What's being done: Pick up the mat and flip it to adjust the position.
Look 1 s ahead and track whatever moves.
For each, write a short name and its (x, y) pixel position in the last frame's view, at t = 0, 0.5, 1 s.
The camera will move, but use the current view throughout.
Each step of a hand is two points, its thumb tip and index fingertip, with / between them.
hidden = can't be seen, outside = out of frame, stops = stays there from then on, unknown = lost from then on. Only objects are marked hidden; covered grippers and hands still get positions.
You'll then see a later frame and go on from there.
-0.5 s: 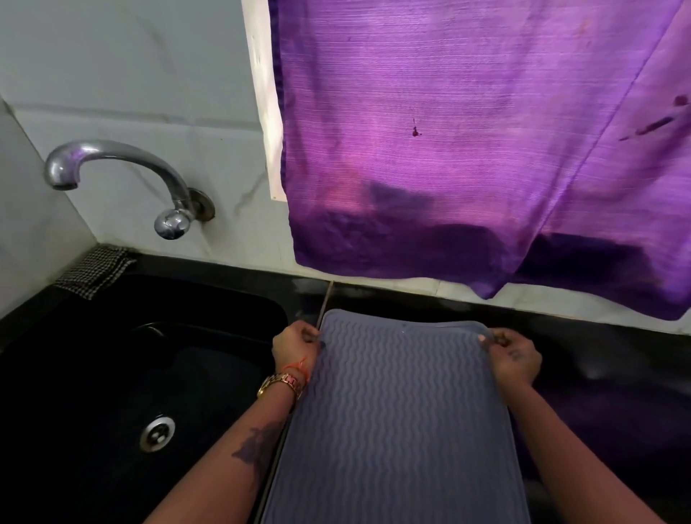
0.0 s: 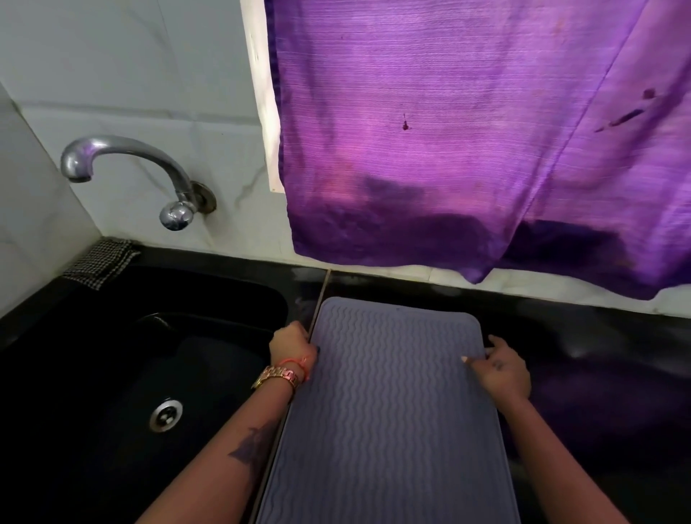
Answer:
gray ribbed silicone mat: (393, 408) (396, 440) (389, 448)
left hand: (314, 344)/(307, 338) (298, 414)/(287, 413) (279, 488)/(269, 486)
right hand: (461, 353)/(491, 334) (474, 459)/(495, 439) outside

